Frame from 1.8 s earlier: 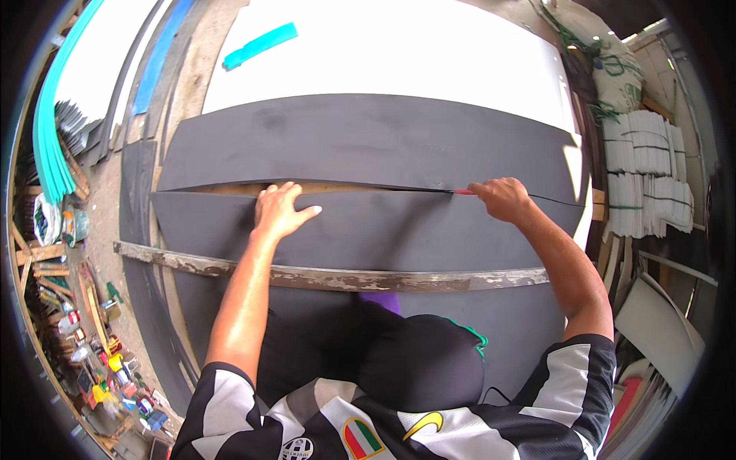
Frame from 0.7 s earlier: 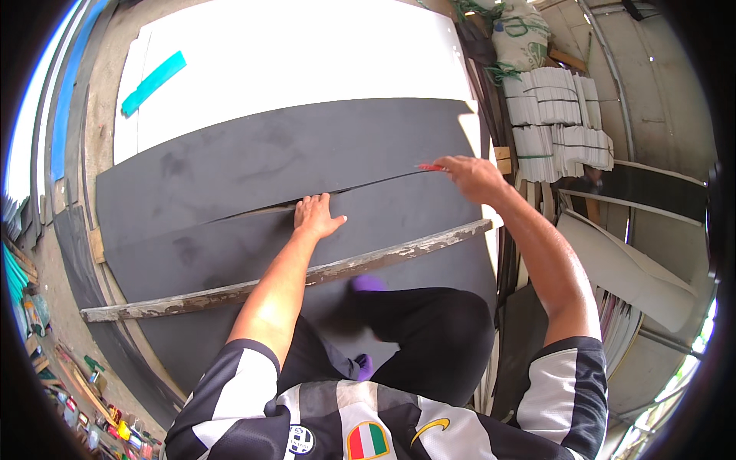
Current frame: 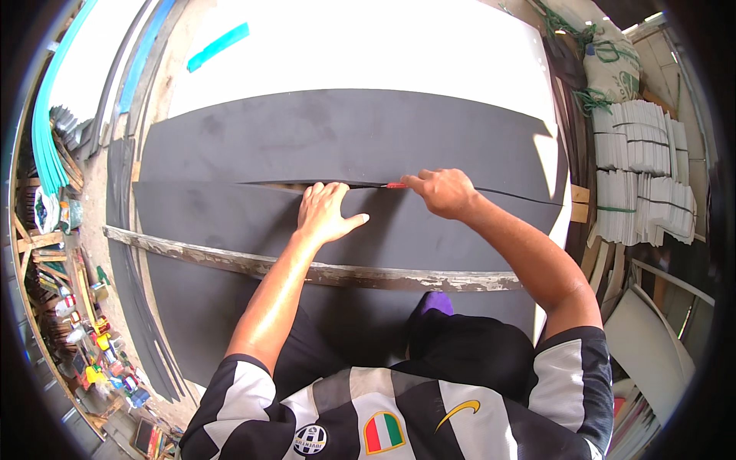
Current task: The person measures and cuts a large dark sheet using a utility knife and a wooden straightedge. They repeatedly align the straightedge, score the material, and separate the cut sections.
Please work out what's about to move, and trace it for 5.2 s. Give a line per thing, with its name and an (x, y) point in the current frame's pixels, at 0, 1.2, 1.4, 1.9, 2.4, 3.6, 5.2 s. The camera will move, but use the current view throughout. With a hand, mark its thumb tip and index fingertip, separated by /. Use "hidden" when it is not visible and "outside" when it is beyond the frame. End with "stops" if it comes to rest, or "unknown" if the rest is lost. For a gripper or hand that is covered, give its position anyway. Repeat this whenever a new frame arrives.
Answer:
red utility knife: (398, 185) (534, 204) (534, 204) (552, 207) (574, 210) (585, 211) (456, 263)
left hand: (362, 219)/(344, 189) (461, 221)/(438, 198) (460, 226)/(438, 198) (455, 225)/(433, 195) (499, 219)/(480, 196) (512, 235)/(494, 206) (314, 183)/(308, 181)
right hand: (430, 189)/(410, 180) (540, 211)/(531, 199) (540, 211)/(531, 201) (560, 212)/(550, 205) (577, 217)/(571, 208) (591, 216)/(586, 212) (460, 196)/(465, 181)

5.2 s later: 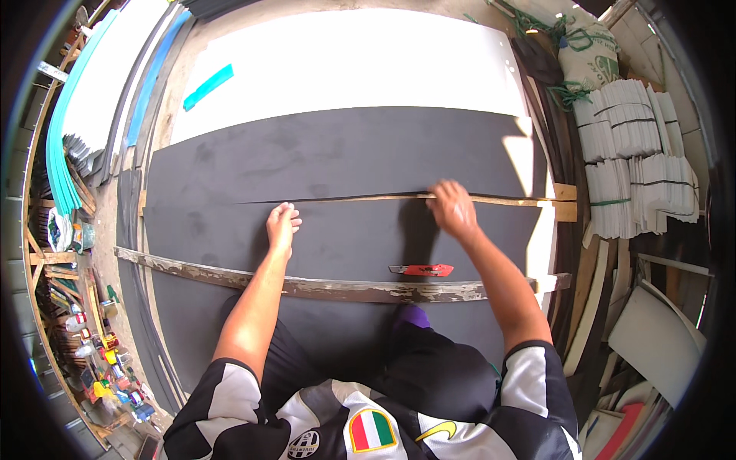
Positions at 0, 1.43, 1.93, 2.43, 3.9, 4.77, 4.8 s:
long dark foam strip: (351, 152) (360, 180) (378, 206) (365, 197) (266, 103) outside outside
left hand: (289, 205)/(287, 204) (217, 150)/(218, 131) (272, 204)/(261, 177) (284, 205)/(268, 189) (165, 196)/(177, 158) (184, 31)/(204, 16) (188, 25)/(208, 10)
right hand: (427, 206)/(429, 190) (530, 174)/(539, 152) (481, 218)/(493, 197) (467, 219)/(470, 211) (454, 76)/(422, 50) outside outside

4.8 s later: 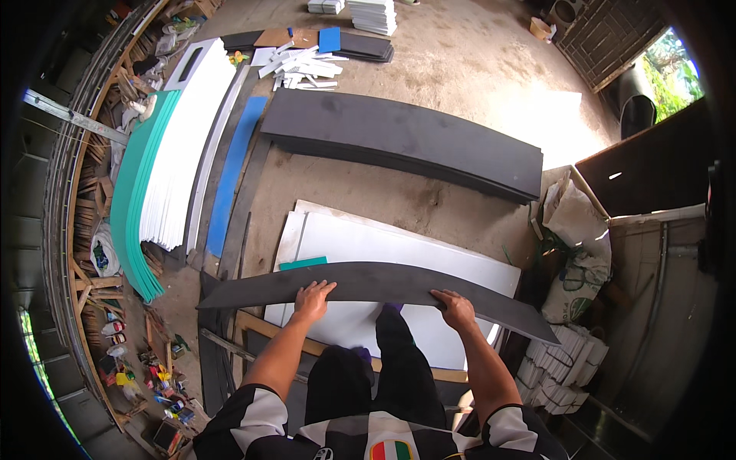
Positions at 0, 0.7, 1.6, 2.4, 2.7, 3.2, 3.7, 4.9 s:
long dark foam strip: (377, 282) (388, 104) (400, 129) (411, 134) (412, 134) (407, 132) (390, 132) (439, 141)
left hand: (323, 300)/(335, 280) (362, 125)/(380, 109) (368, 151)/(384, 139) (358, 157)/(380, 144) (358, 157)/(380, 147) (363, 158)/(387, 150) (373, 161)/(392, 154) (390, 240)/(392, 235)
right hand: (441, 304)/(435, 290) (489, 156)/(473, 133) (468, 172)/(457, 154) (460, 185)/(457, 161) (458, 188)/(458, 165) (431, 177)/(439, 154) (440, 181)/(443, 156) (410, 237)/(430, 231)

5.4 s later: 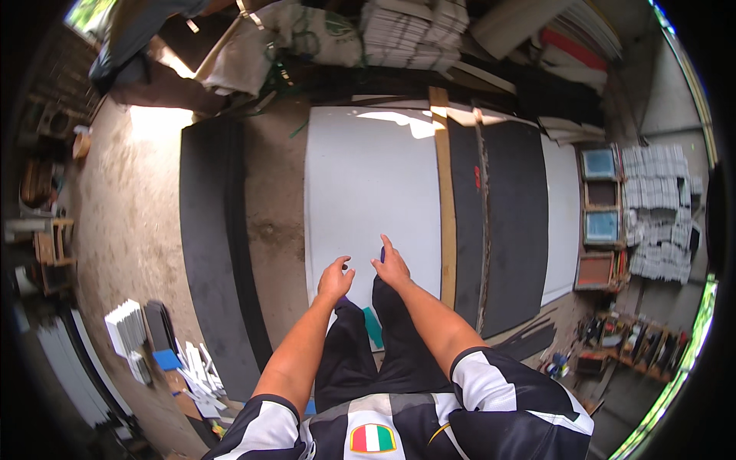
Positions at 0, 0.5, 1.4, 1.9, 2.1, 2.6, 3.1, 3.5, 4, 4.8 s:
red utility knife: (477, 179) (477, 179) (477, 179) (477, 179) (477, 179) (487, 178) (478, 211) stops
large dark foam sheet: (501, 230) (501, 230) (501, 230) (501, 230) (501, 230) (501, 230) (501, 230) (494, 242) (491, 245) (483, 229)
long worn wooden straightedge: (485, 230) (485, 230) (481, 221) (483, 212) (496, 208) (497, 222) stops
left hand: (353, 270)/(348, 259) (413, 267)/(408, 259) (447, 210)/(455, 197) unknown
right hand: (374, 262)/(386, 235) (432, 272)/(450, 259) (472, 237)/(484, 232) (483, 246)/(491, 238) (497, 234)/(504, 228) (472, 178)/(478, 178) (443, 236)/(456, 232) (444, 254)/(456, 255) (447, 264)/(456, 259) (417, 274)/(430, 269)

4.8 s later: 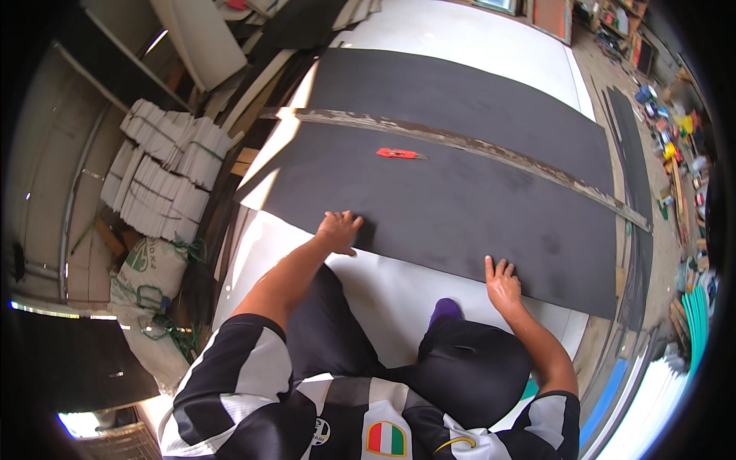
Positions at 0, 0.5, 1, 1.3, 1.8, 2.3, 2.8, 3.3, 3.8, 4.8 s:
large dark foam sheet: (443, 155) (435, 162) (435, 162) (435, 162) (435, 162) (482, 189) (485, 196) (456, 184) stops
long worn wooden straightedge: (471, 145) (471, 145) (453, 108) (492, 121) stops
small teal foam template: (530, 389) (530, 389) (530, 389) (530, 389) (530, 389) (530, 389) (530, 389) (534, 387) (504, 203) (246, 184)
left hand: (351, 254)/(354, 222) (414, 208)/(383, 189) unknown
right hand: (485, 285)/(486, 261) (466, 197)/(470, 175) (475, 135)/(473, 120) (404, 155)/(407, 138) (454, 207)/(465, 184) (502, 293)/(497, 268) (491, 307)/(491, 284) (514, 378)/(528, 392) (513, 239)/(542, 201) (281, 173)/(264, 171)

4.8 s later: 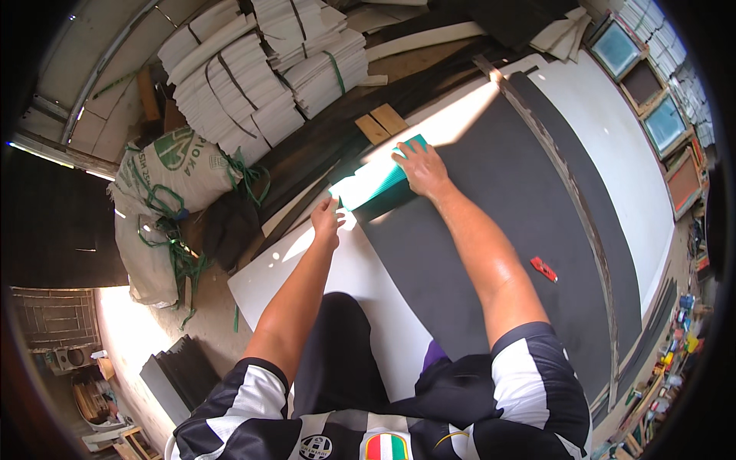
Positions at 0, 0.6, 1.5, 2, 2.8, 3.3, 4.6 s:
small teal foam template: (377, 174) (372, 162) (369, 163) (362, 170) (368, 163) stops
left hand: (336, 196)/(339, 200) (327, 189)/(325, 190) (317, 183)/(325, 188) (307, 196)/(314, 198) (380, 148)/(365, 144) (374, 142)/(353, 144) (384, 152)/(368, 150)
right hand: (413, 172)/(394, 154) (396, 172)/(403, 150) (391, 170)/(400, 150) (383, 175)/(390, 154) (381, 177)/(388, 154) (514, 243)/(528, 251) (411, 153)/(406, 143)

